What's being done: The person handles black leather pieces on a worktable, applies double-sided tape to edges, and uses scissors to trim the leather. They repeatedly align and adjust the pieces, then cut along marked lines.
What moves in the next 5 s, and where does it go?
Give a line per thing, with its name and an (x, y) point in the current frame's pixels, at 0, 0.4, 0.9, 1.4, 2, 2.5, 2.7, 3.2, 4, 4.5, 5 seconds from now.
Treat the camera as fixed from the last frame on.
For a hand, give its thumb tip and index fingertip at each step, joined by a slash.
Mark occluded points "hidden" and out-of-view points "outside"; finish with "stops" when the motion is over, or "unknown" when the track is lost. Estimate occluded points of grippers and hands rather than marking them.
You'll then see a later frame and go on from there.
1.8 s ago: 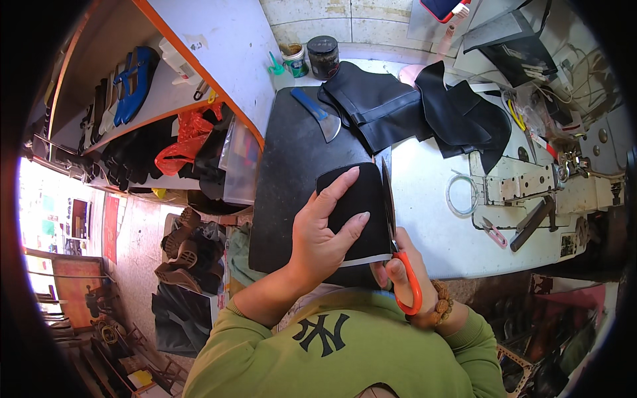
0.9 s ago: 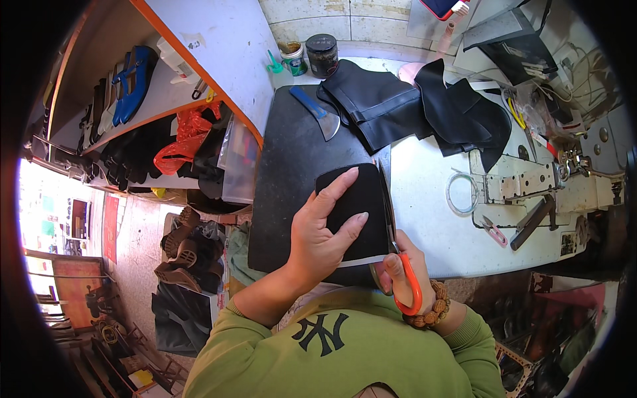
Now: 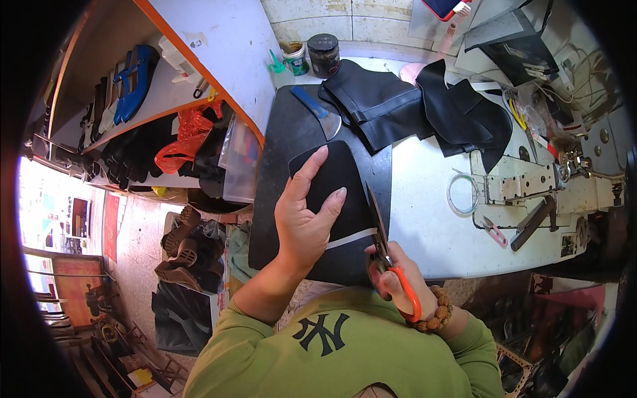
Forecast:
orange-handled scissors: (384, 254) (385, 253) (390, 246) (396, 239) (406, 190) (387, 248) (388, 256) (390, 255) (391, 259) (391, 249) (394, 248)
small black leather piece with taped edge: (333, 194) (338, 193) (338, 194) (352, 199) (377, 232) (340, 196) (336, 192) (332, 189) (330, 189) (340, 199) (344, 200)
white tape backing strip: (351, 238) (358, 234) (359, 236) (371, 242) (396, 198) (321, 156) (315, 153) (308, 152) (307, 152) (321, 161) (326, 161)
left hand: (341, 192)/(322, 151) (342, 191)/(322, 151) (341, 196)/(322, 154) (354, 201)/(330, 153) (346, 256)/(361, 234) (346, 212)/(337, 182) (345, 208)/(332, 179) (342, 206)/(328, 177) (340, 206)/(327, 176) (351, 218)/(341, 187) (353, 217)/(345, 186)
right hand: (378, 277)/(366, 253) (379, 264)/(369, 253) (395, 267)/(371, 239) (392, 256)/(381, 245) (399, 224)/(384, 189) (388, 270)/(370, 245) (390, 282)/(372, 250) (394, 275)/(372, 255) (378, 278)/(376, 263) (389, 271)/(373, 248) (387, 261)/(373, 247)

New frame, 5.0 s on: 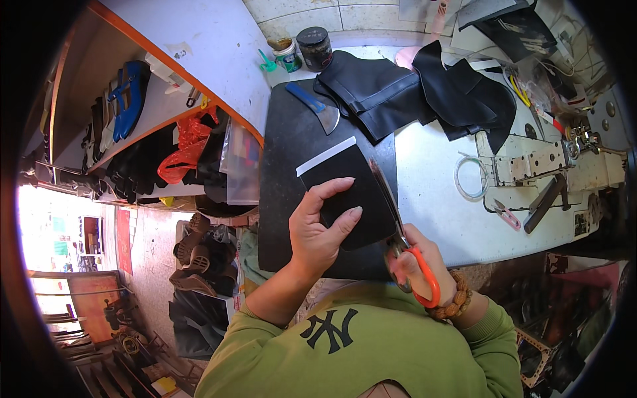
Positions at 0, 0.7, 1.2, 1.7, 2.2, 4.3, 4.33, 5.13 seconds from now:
orange-handled scissors: (403, 241) (404, 237) (403, 235) (392, 232) (393, 226) (484, 229) (482, 229) (463, 240)
small black leather piece with taped edge: (347, 195) (357, 201) (353, 200) (328, 174) (338, 179) hidden hidden (301, 184)
large black leather sheet with rounded tab: (451, 87) (451, 87) (451, 87) (451, 87) (451, 87) (398, 176) (375, 196) (340, 235)
white tape backing strip: (325, 156) (338, 161) (336, 161) (281, 171) (287, 183) hidden hidden (293, 156)
left hand: (358, 212)/(347, 181) (366, 218)/(357, 188) (363, 217)/(355, 188) (351, 207)/(301, 161) (363, 219)/(305, 172) (353, 212)/(349, 185) (334, 232)/(332, 212) (341, 208)/(332, 191)
right hand: (396, 255)/(383, 240) (394, 250)/(382, 235) (398, 250)/(384, 234) (406, 250)/(372, 228) (404, 243)/(371, 226) (500, 242)/(463, 228) (499, 241)/(462, 228) (475, 252)/(441, 238)

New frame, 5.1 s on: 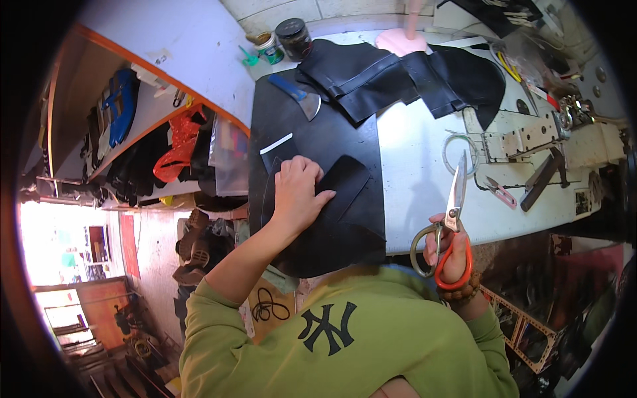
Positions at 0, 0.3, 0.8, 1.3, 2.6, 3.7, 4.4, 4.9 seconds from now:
orange-handled scissors: (453, 219) (449, 185) (406, 167) (406, 177) (401, 167) (399, 171) (404, 192) (402, 212)
large black leather sheet with rounded tab: (328, 219) (332, 213) (361, 200) (369, 198) (374, 200) (371, 201) (350, 202) (326, 214)
left hand: (328, 193)/(317, 176) (320, 175)/(308, 142) (364, 177)/(344, 129) (375, 183)/(348, 122) (376, 184)/(355, 120) (369, 176)/(352, 122) (347, 166)/(332, 115) (325, 188)/(335, 142)
right hand: (465, 230)/(431, 218) (442, 195)/(429, 182) (361, 249)/(351, 220) (379, 250)/(367, 226) (386, 230)/(358, 212) (372, 194)/(374, 173) (383, 214)/(382, 185) (390, 240)/(381, 214)

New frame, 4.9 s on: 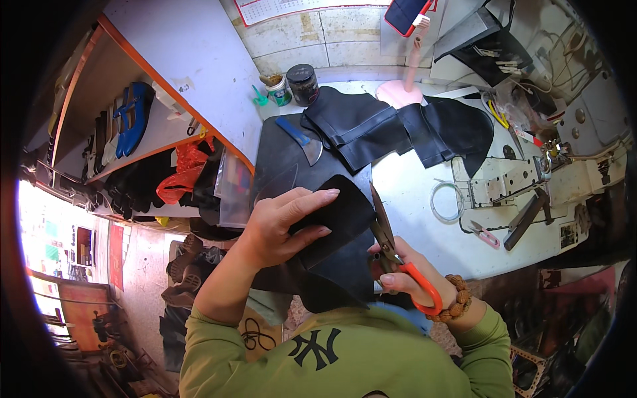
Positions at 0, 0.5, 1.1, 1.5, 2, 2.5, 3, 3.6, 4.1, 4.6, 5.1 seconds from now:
orange-handled scissors: (390, 253) (394, 255) (396, 259) (393, 259) (393, 258) (402, 249) (449, 235) (405, 255) (384, 260) stops
large black leather sheet with rounded tab: (328, 251) (330, 253) (328, 254) (328, 258) (326, 258) (327, 254) (286, 174) (300, 175) (329, 197) (332, 196) (335, 198)
left hand: (324, 229)/(337, 191) (327, 231)/(340, 189) (327, 232)/(343, 190) (328, 237)/(347, 196) (328, 240)/(348, 198) (322, 227)/(341, 184) (247, 136)/(257, 127) (306, 223)/(301, 190) (338, 248)/(338, 219) (343, 250)/(347, 218) (345, 253)/(348, 220)
right hand: (379, 276)/(371, 254) (381, 275)/(376, 257) (382, 281)/(382, 263) (381, 281)/(376, 252) (381, 279)/(378, 258) (391, 269)/(387, 252) (436, 247)/(432, 233) (391, 276)/(388, 256) (377, 284)/(368, 259) (373, 276)/(373, 265) (382, 280)/(374, 258)

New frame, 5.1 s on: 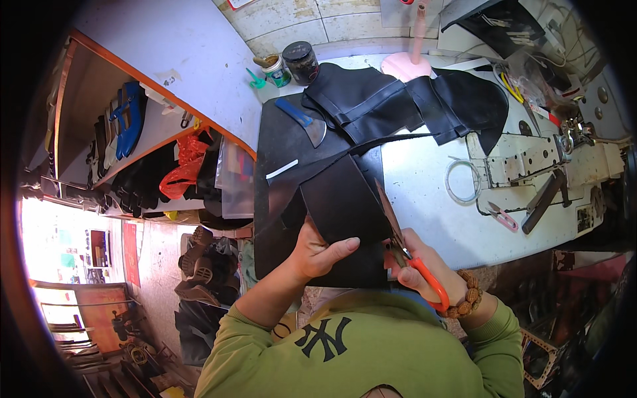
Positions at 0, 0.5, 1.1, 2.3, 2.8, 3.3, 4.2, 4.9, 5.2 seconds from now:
orange-handled scissors: (400, 248) (398, 248) (433, 238) (454, 260) (512, 270) (523, 285) (546, 163) (547, 175) (547, 175)
large black leather sheet with rounded tab: (340, 184) (340, 184) (290, 127) (298, 130) stops
left hand: (354, 243)/(357, 206) (352, 240)/(352, 198) (290, 145)/(296, 138) (463, 218)/(457, 218) (443, 234)/(441, 190) (449, 237)/(433, 203) (517, 274)/(509, 279) (432, 302)/(452, 270) (297, 244)/(288, 214)
right hand: (395, 274)/(387, 246) (390, 263)/(384, 252) (448, 242)/(417, 249) (488, 268)/(441, 266) (529, 284)/(493, 270) (539, 302)/(508, 278) (549, 166)/(556, 152) (525, 231)/(534, 214) (416, 191)/(417, 166)

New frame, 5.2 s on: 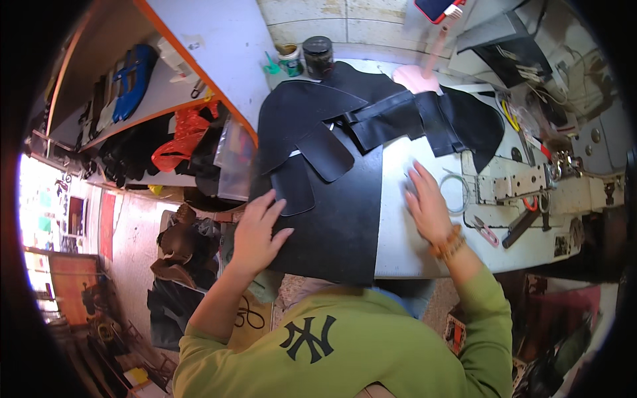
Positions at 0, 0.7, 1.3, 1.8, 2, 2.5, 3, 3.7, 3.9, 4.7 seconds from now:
small black leather piece with taped edge: (293, 185) (342, 227) (358, 244) (358, 245) (359, 245) (365, 251) (368, 252) (379, 246) (390, 239) (446, 266)
white tape backing strip: (295, 153) (326, 206) (360, 210) (362, 209) (364, 209) hidden hidden hidden (365, 190) hidden
left hand: (289, 232)/(285, 201) (331, 263)/(337, 255) (355, 212)/(355, 206) (355, 211)/(354, 207) (356, 211)/(355, 207) (361, 213)/(361, 210) (361, 213)/(363, 208) (366, 207)/(371, 202) (346, 178)/(352, 177) (446, 97)/(447, 92)
right hand: (409, 196)/(413, 173) (414, 256)/(412, 255) (373, 236)/(375, 226) (365, 220)/(363, 215) (367, 220)/(366, 214) (370, 222)/(369, 216) (371, 222)/(369, 218) (383, 218)/(382, 213) (409, 216)/(405, 212) (461, 256)/(459, 254)

